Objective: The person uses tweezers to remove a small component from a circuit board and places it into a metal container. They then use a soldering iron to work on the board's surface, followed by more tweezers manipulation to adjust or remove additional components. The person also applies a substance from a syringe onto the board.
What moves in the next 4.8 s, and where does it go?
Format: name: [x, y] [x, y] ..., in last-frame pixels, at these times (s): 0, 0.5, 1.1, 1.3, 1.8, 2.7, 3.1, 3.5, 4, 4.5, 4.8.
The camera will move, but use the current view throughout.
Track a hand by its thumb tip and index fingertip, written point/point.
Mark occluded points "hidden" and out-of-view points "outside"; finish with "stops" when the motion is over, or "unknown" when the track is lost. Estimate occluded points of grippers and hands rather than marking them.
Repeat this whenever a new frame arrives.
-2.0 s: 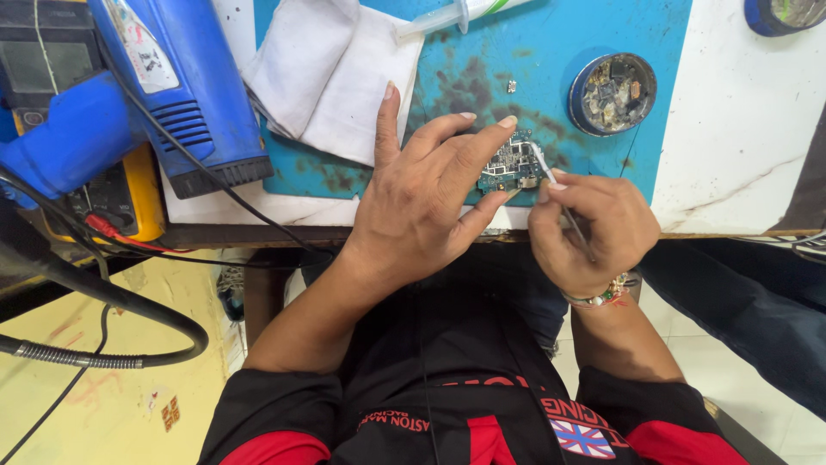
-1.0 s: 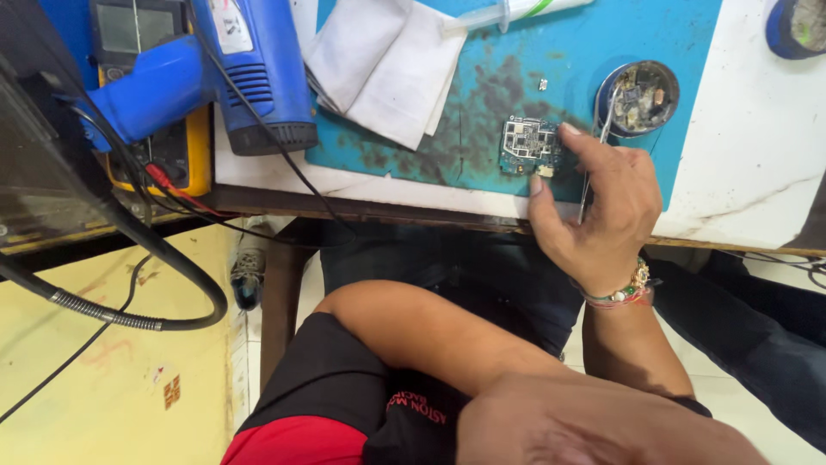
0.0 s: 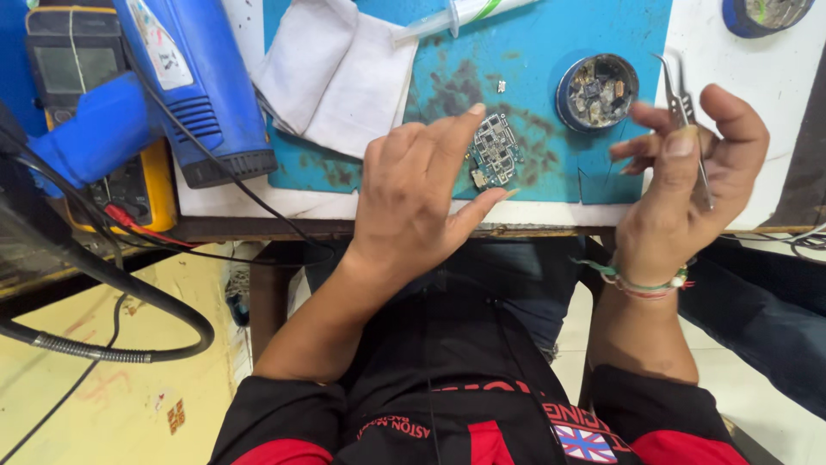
curved metal tweezers: [688, 132] [678, 132] [661, 127] [654, 126] [657, 122] [596, 199] [587, 199] stops
left hand: [499, 195]/[476, 107] [495, 198]/[493, 106] [493, 196]/[495, 109] [494, 195]/[496, 108] [492, 195]/[495, 108] [495, 198]/[493, 115] stops
right hand: [683, 138]/[706, 104] [657, 121]/[672, 116] [636, 119]/[653, 111] [632, 118]/[648, 110] [634, 115]/[649, 103] [579, 183]/[593, 185] [573, 183]/[584, 187] stops

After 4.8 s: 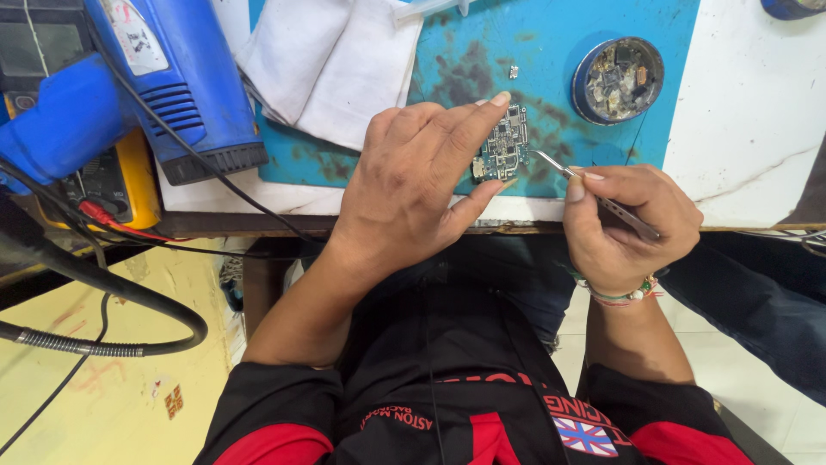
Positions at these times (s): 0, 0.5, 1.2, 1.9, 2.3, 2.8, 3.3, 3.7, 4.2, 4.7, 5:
curved metal tweezers: [596, 194] [595, 194] [591, 195] [589, 195] [587, 199] [588, 205] [576, 215] [576, 216] [578, 217] [579, 217] [565, 224]
right hand: [580, 171]/[593, 176] [580, 172]/[593, 178] [576, 177]/[587, 179] [574, 175]/[584, 180] [572, 177]/[583, 182] [576, 183]/[584, 191] [566, 194]/[574, 200] [566, 197]/[577, 206] [565, 196]/[580, 207] [566, 195]/[580, 205] [547, 207]/[568, 208]

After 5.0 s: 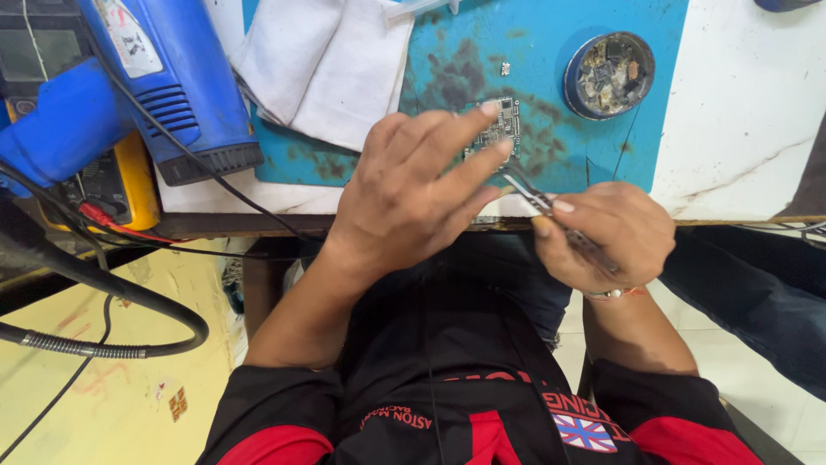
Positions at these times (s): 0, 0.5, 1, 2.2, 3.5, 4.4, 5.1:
curved metal tweezers: [560, 221] [649, 191] [718, 81] [673, 68] [600, 177] [591, 182] [589, 182]
left hand: [495, 190]/[501, 138] [495, 193]/[451, 190] [495, 185]/[482, 121] [491, 178]/[481, 117] stops
right hand: [542, 204]/[563, 205] [644, 192]/[664, 169] [686, 109]/[701, 83] [657, 60]/[657, 60] [578, 169]/[602, 166] [565, 170]/[583, 167] [565, 170]/[582, 167]

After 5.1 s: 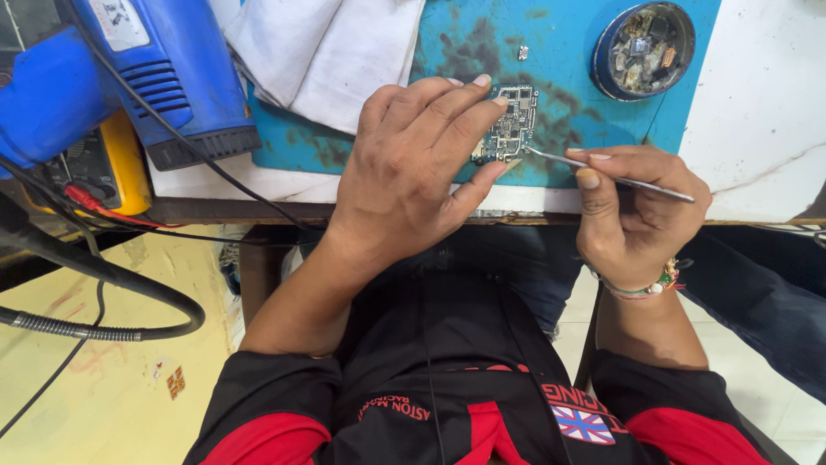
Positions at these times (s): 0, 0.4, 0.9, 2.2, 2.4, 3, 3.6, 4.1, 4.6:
curved metal tweezers: [609, 176] [605, 177] [617, 172] [654, 159] [728, 129] [705, 130] [700, 128] [636, 171] [597, 200]
white syringe with green stripe: hidden hidden hidden outside [522, 17] [526, 37] [522, 34] outside [476, 2]
left hand: [501, 165]/[496, 101] [500, 166]/[496, 100] [496, 169]/[495, 101] outside [493, 43]/outside [508, 57]/[529, 20] [505, 56]/[530, 20] [462, 34]/outside [504, 181]/[506, 141]
right hand: [584, 161]/[602, 159] [581, 163]/[596, 161] [597, 165]/[620, 155] [639, 156]/[667, 135] [727, 138]/[731, 114] [699, 131]/[714, 113] [694, 124]/[699, 115] [620, 158]/[638, 147] [586, 176]/[600, 183]

